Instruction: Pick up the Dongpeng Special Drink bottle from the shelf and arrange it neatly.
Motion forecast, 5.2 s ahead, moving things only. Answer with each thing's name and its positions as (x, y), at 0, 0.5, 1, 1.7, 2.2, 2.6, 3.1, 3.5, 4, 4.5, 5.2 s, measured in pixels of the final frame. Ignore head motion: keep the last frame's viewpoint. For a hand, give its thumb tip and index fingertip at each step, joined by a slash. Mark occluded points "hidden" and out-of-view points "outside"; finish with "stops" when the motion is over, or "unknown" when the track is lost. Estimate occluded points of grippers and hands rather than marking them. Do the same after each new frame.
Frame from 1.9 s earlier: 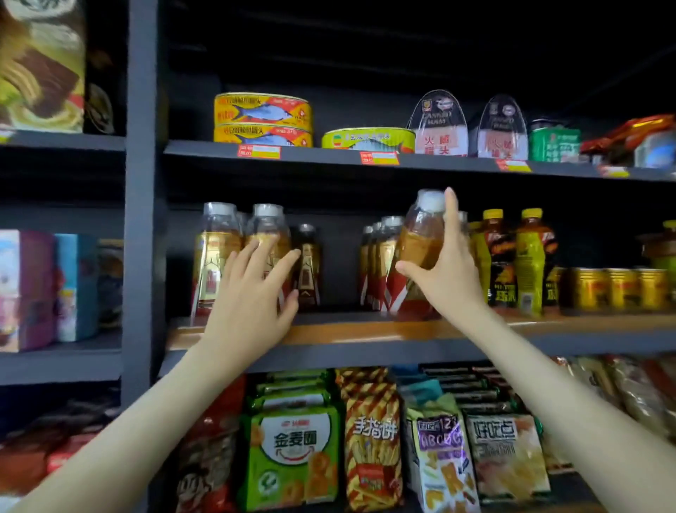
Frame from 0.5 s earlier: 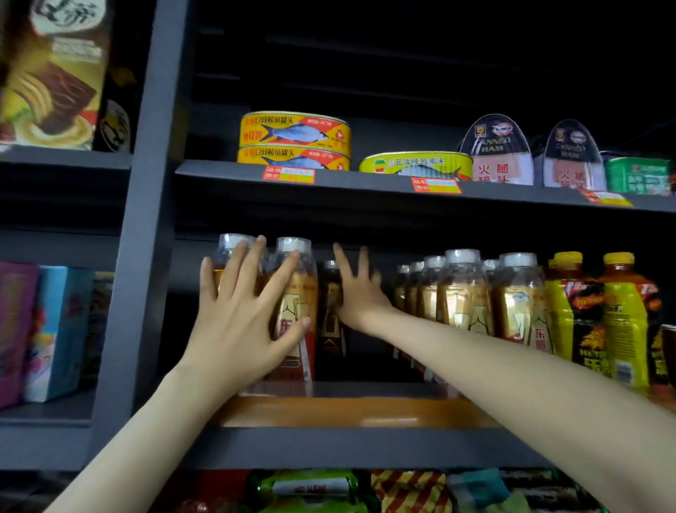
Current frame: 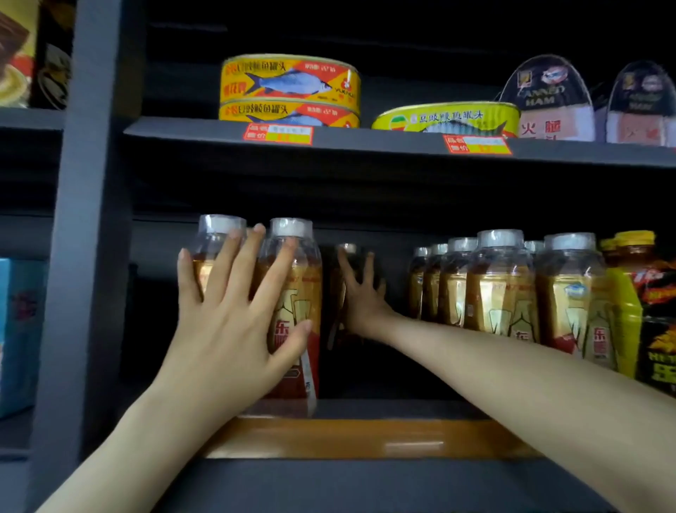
gold and red Dongpeng drink bottle: (346, 297) (351, 295) (385, 292) hidden hidden hidden hidden hidden hidden hidden hidden
right hand: (339, 320)/(339, 251) (333, 295)/(335, 243) (380, 302)/(358, 226) unknown

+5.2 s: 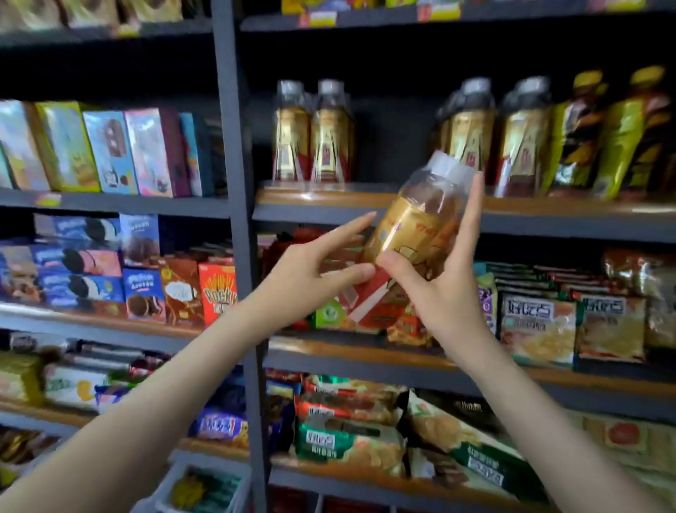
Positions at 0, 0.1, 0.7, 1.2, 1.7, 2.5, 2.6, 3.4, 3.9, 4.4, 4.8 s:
gold and red Dongpeng drink bottle: (412, 239) (407, 175) (380, 132) (384, 147) (402, 154) (406, 154) (403, 153) (409, 151) stops
gold and red Dongpeng drink bottle: (331, 135) (331, 135) (331, 135) (331, 135) (331, 135) (331, 135) (331, 135) (322, 131) (379, 249) outside outside
left hand: (373, 269)/(375, 207) (339, 206)/(345, 164) (331, 156)/(326, 115) (331, 156)/(328, 118) (330, 156)/(327, 119) (331, 157)/(327, 117) (327, 154)/(326, 116) (316, 173)/(304, 126) (403, 307)/(355, 217) outside outside
right hand: (382, 256)/(469, 178) (379, 191)/(475, 120) (362, 141)/(403, 67) (366, 180)/(379, 96) (387, 178)/(396, 113) (400, 185)/(396, 128) (395, 169)/(392, 116) (317, 159)/(309, 88) (352, 282)/(405, 172) outside outside/(379, 504)

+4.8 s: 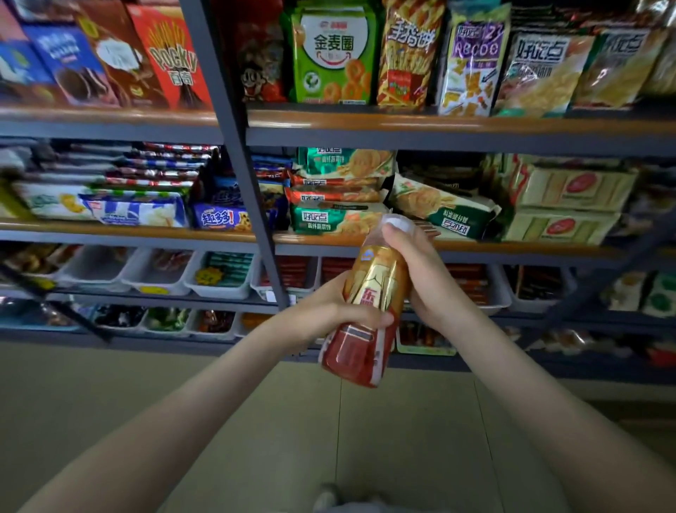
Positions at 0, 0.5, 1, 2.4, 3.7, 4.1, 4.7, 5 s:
gold and red Dongpeng drink bottle: (369, 301) (335, 298) (356, 273) (387, 260) (382, 128) outside outside outside
left hand: (394, 325)/(392, 290) (334, 255)/(346, 287) (332, 261)/(331, 331) (364, 295)/(344, 290) (347, 99)/(376, 166) outside outside outside
right hand: (377, 227)/(377, 222) (354, 282)/(331, 257) (355, 256)/(360, 226) (391, 243)/(374, 237) (379, 165)/(404, 67) outside outside outside

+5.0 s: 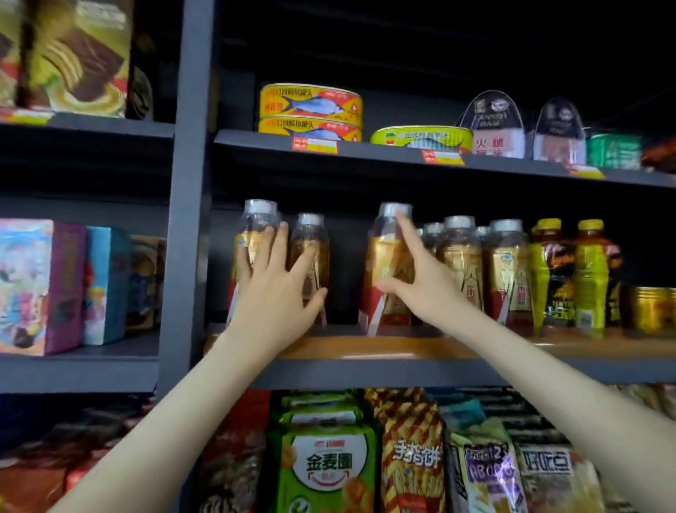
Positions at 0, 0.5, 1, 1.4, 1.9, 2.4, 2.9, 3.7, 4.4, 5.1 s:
gold and red Dongpeng drink bottle: (309, 269) (309, 269) (309, 269) (309, 269) (308, 271) (342, 239) outside hidden hidden hidden
left hand: (324, 282)/(314, 234) (324, 286)/(311, 251) (322, 285)/(309, 248) (307, 278)/(291, 242) (285, 280)/(275, 247) (318, 279)/(292, 240) outside/(417, 499) unknown
right hand: (375, 278)/(398, 204) (369, 306)/(381, 229) (371, 305)/(376, 232) (356, 283)/(366, 222) (289, 283)/(302, 215) (348, 280)/(322, 216) outside/(504, 443) unknown

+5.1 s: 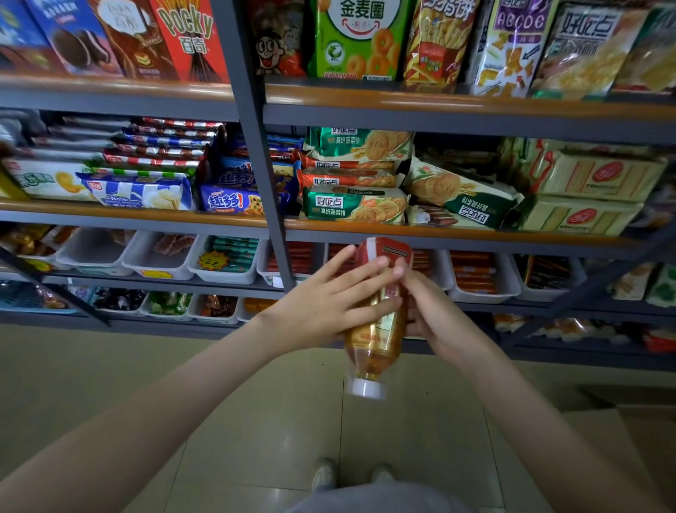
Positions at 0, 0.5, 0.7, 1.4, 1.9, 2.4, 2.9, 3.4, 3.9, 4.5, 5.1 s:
gold and red Dongpeng drink bottle: (377, 315) (374, 284) (394, 276) (457, 224) outside outside outside outside outside stops
left hand: (355, 329)/(397, 287) (393, 261)/(373, 284) (399, 244)/(384, 265) (476, 258)/(470, 174) outside outside outside outside outside outside outside
right hand: (391, 259)/(375, 267) (365, 314)/(389, 234) (391, 290)/(426, 222) (479, 229)/(510, 156) unknown

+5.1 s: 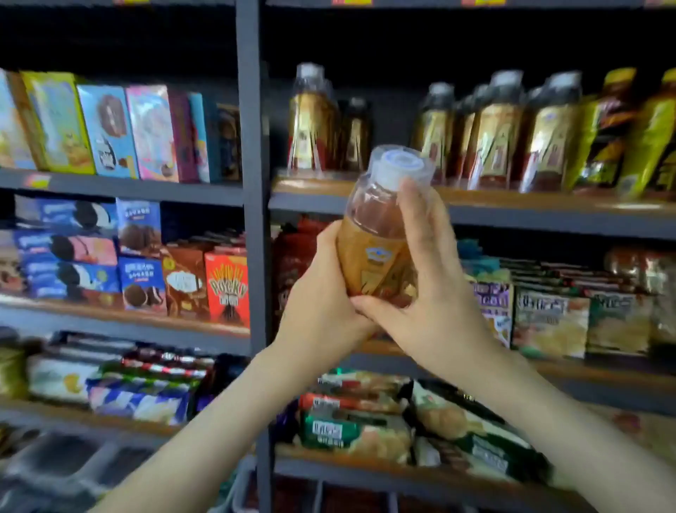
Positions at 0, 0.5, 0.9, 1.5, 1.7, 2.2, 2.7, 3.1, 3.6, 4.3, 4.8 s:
gold and red Dongpeng drink bottle: (382, 241) outside outside outside outside outside outside (436, 490) (505, 189) (436, 128) (436, 131)
left hand: (404, 302)/(361, 224) outside outside outside outside outside outside outside/(425, 430) (431, 221)/(437, 189) (304, 136)/(301, 107) (298, 133)/(292, 106)
right hand: (346, 299)/(392, 184) outside outside outside outside outside outside/(428, 466) (468, 497)/(485, 410) (465, 214)/(621, 113) (414, 138)/(443, 62) (406, 161)/(441, 75)

